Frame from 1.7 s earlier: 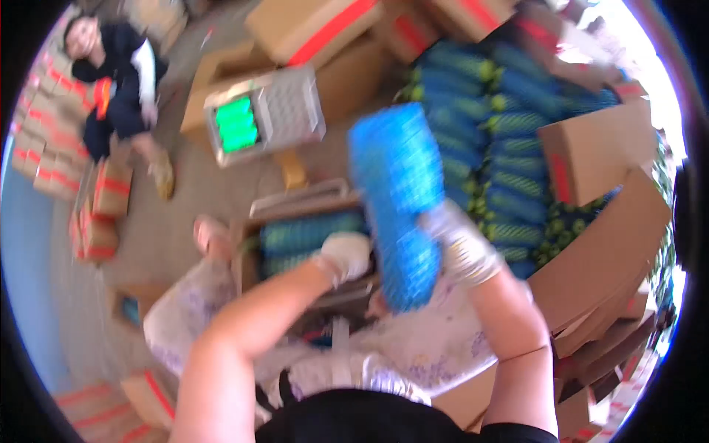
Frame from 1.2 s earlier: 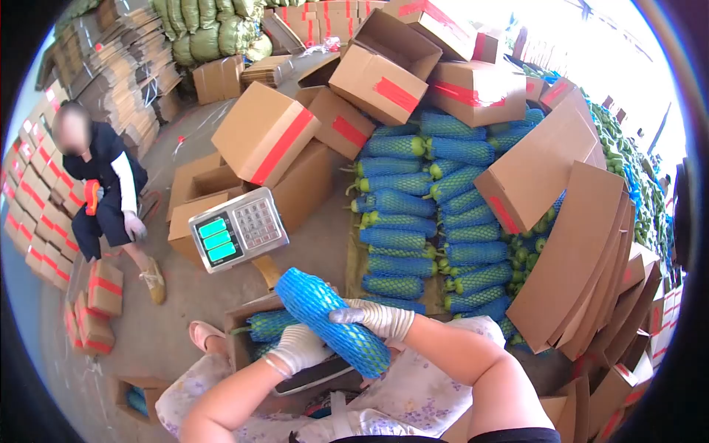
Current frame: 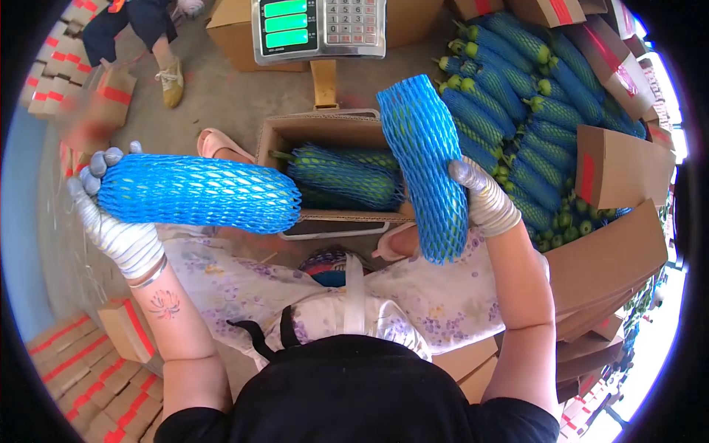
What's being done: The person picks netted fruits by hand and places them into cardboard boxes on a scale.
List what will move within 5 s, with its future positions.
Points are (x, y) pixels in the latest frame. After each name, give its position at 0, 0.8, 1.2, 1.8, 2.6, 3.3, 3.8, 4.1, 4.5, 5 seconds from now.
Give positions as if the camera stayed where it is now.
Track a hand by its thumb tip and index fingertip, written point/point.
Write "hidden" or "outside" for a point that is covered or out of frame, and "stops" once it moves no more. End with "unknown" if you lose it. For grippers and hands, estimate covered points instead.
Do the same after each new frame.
green gourd in blue net: (427, 168) (451, 162) hidden hidden hidden (456, 177) stops
green gourd in blue net: (197, 193) (223, 208) (420, 152) (473, 160) (372, 98) (321, 211) (341, 199) stops
green gourd in blue net: (343, 179) (343, 179) (343, 179) (348, 185) (193, 174) (183, 181) (150, 179) (108, 221) (103, 164) (106, 158)
left hand: (73, 183)/(89, 199) (105, 164)/(120, 177) (328, 38)/(378, 53) (312, 202)/(345, 161) (149, 201)/(212, 174) (144, 235)/(209, 185) (118, 221)/(181, 173) (75, 248)/(140, 177) (89, 164)/(174, 100) (93, 182)/(152, 123)
right hand: (461, 164)/(414, 160) (457, 171)/(473, 149) (427, 224)/(427, 140) (491, 198)/(456, 149) (371, 181)/(375, 101) (345, 226)/(342, 195) (381, 214)/(371, 188) (495, 138)/(493, 116) (532, 87)/(542, 71) (533, 53)/(536, 32)

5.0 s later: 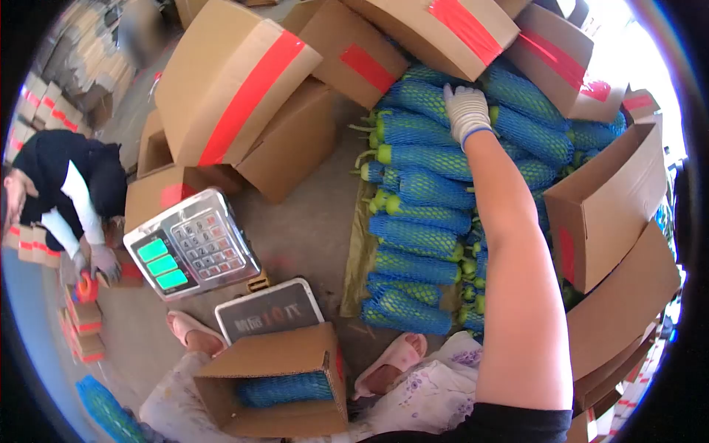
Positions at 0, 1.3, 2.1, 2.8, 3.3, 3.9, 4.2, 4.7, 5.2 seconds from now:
open cardboard box with red tape: (275, 385) (275, 385) (259, 352) (158, 389) (108, 365) stops
open cardboard box with red tape: (155, 197) (155, 197) (155, 197) (155, 197) (155, 197) (165, 208) (136, 249) (72, 366) (242, 410)
green gourd in blue net: (109, 410) (145, 438) (342, 387) (290, 372) (297, 388) (279, 387) (282, 397) (299, 414) (441, 399)
green gourd in blue net: (427, 102) (97, 367) stops
left hand: (114, 436)/(122, 406) outside/(140, 423) (203, 360)/(192, 358) (178, 411)/(184, 406) (122, 341)/(125, 333) (143, 217)/(136, 215) (126, 260)/(128, 251) (130, 421)/(120, 422) (204, 432)/(200, 432)
right hand: (453, 117)/(448, 84) (263, 422)/(250, 395) (364, 394)/(335, 347) (286, 377)/(289, 351) (282, 406)/(307, 367) (253, 413)/(283, 364) (264, 427)/(289, 368) outside/(316, 382) (477, 418)/(446, 371)

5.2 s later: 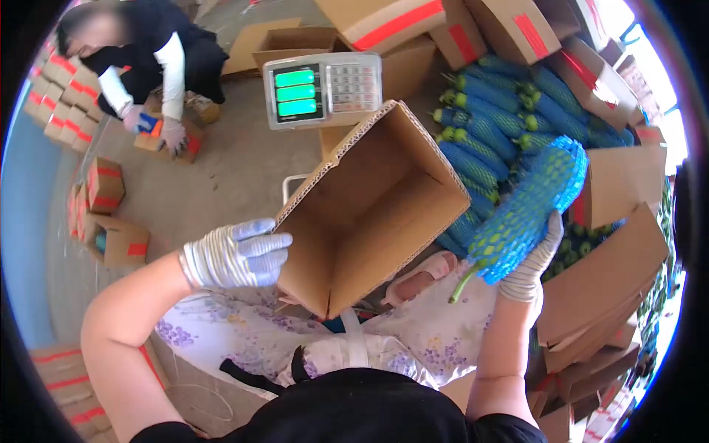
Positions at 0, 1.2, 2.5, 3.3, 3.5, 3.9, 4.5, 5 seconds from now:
open cardboard box with red tape: (366, 208) (345, 237) (346, 238) (338, 240) stops
green gourd in blue net: (452, 221) (452, 221) (452, 221) (452, 221) (452, 221) (452, 221) (448, 216) (440, 170)
green gourd in blue net: (530, 210) (333, 248) (332, 221) stops
green gourd in blue net: hidden hidden (494, 115) (504, 154) (428, 193) (383, 236) (367, 235) hidden
left hand: (265, 273)/(263, 269) (282, 278)/(283, 247) (383, 275)/(376, 249) (367, 222)/(360, 178) (382, 260)/(368, 159) (358, 260)/(374, 205) (348, 243)/(366, 207) (437, 186)/(432, 156)
right hand: (559, 212)/(531, 187) (336, 258)/(332, 235) (477, 136)/(484, 114) (543, 159)/(540, 123) (451, 240)/(437, 137) (495, 211)/(484, 178) (461, 248)/(473, 216) (521, 223)/(489, 160)

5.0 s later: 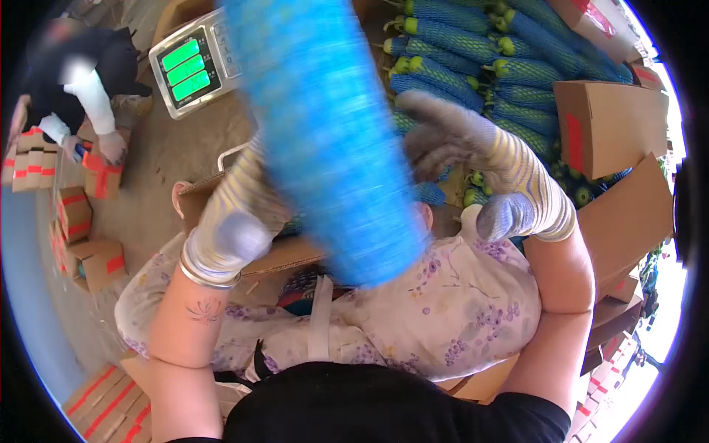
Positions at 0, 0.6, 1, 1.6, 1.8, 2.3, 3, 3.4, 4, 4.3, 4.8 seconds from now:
green gourd in blue net: (321, 133) (306, 231) (287, 231) (283, 231) (293, 225) (207, 251) (207, 251) (207, 251) (207, 251) (207, 251) (263, 227)
green gourd in blue net: (502, 208) (502, 208) (502, 208) (506, 209) (506, 185) (356, 237) (261, 191) (261, 191) (274, 188) (264, 189) (137, 221)
left hand: (267, 187)/(316, 111) (284, 265)/(305, 203) (285, 252)/(291, 204) (264, 242)/(265, 210) (260, 252)/(258, 220) (280, 290)/(301, 255) (259, 298)/(246, 257) (250, 280)/(239, 237) (306, 206)/(317, 157) (278, 211)/(286, 159) (54, 238)/(58, 215)
right hand: (471, 222)/(413, 99) (440, 177)/(444, 154) (453, 155)/(463, 138) (491, 190)/(489, 184) (513, 194)/(511, 180) (446, 314)/(490, 242) (320, 221)/(316, 197) (350, 190)/(365, 183) (335, 228)/(366, 224) (333, 228)/(360, 225) (304, 232)/(297, 207)

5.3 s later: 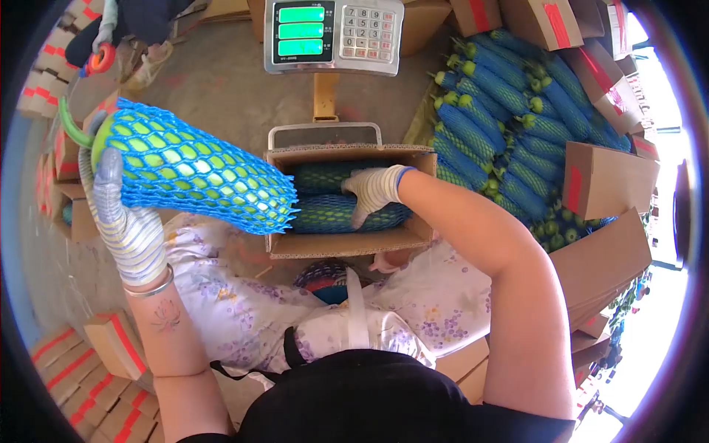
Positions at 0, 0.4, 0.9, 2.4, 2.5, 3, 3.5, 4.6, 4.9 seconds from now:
green gourd in blue net: (346, 214) (343, 219) (533, 168) (448, 186) stops
green gourd in blue net: (194, 168) (203, 159) (228, 165) (366, 201) (352, 201) (383, 223) (371, 218) (335, 222) (326, 221)
green gourd in blue net: hidden hidden hidden (501, 300) (501, 305) (570, 232) (575, 180) (215, 183) (246, 203)
left hand: (107, 152)/(111, 117) (119, 142)/(115, 104) (180, 150)/(141, 92) (381, 236)/(396, 182) (368, 237)/(377, 168) (388, 251)/(407, 201) (383, 241)/(383, 200) (173, 163)/(228, 154) (211, 195)/(246, 178)
right hand: (357, 231)/(347, 195) (344, 241)/(340, 205) (522, 200)/(525, 161) (507, 303)/(496, 298) (509, 313)/(497, 306) (576, 262)/(563, 234) (587, 254)/(581, 174) (387, 228)/(378, 196) (359, 235)/(346, 198)

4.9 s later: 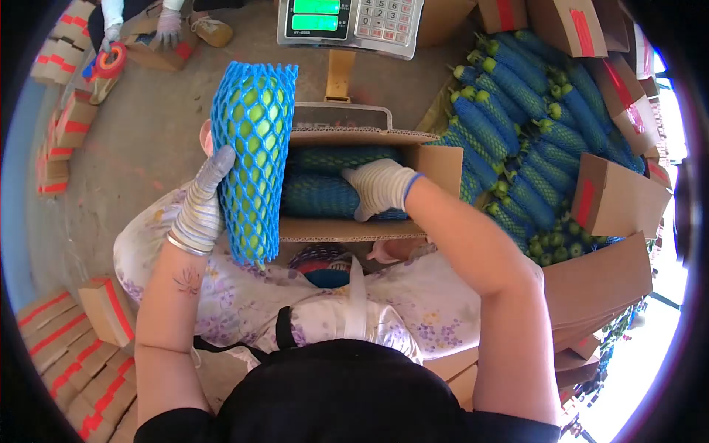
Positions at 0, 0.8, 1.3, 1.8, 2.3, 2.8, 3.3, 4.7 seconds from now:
green gourd in blue net: (332, 196) (330, 188) (350, 192) (379, 196) stops
green gourd in blue net: (253, 161) (254, 150) (388, 181) (374, 150) (374, 152) (361, 153) (375, 161) hidden
left hand: (217, 144)/(256, 138) (234, 146)/(243, 117) (373, 218)/(403, 140) (356, 178)/(373, 137) (391, 190)/(407, 155) (394, 181)/(413, 141) (387, 192)/(404, 136) (334, 136)/(331, 103)
right hand: (365, 214)/(356, 176) (352, 216)/(342, 170) (470, 204)/(473, 169) (488, 212)/(497, 173) (475, 198)/(486, 169) (455, 187)/(459, 191) (476, 184)/(483, 164) (479, 182)/(493, 147)

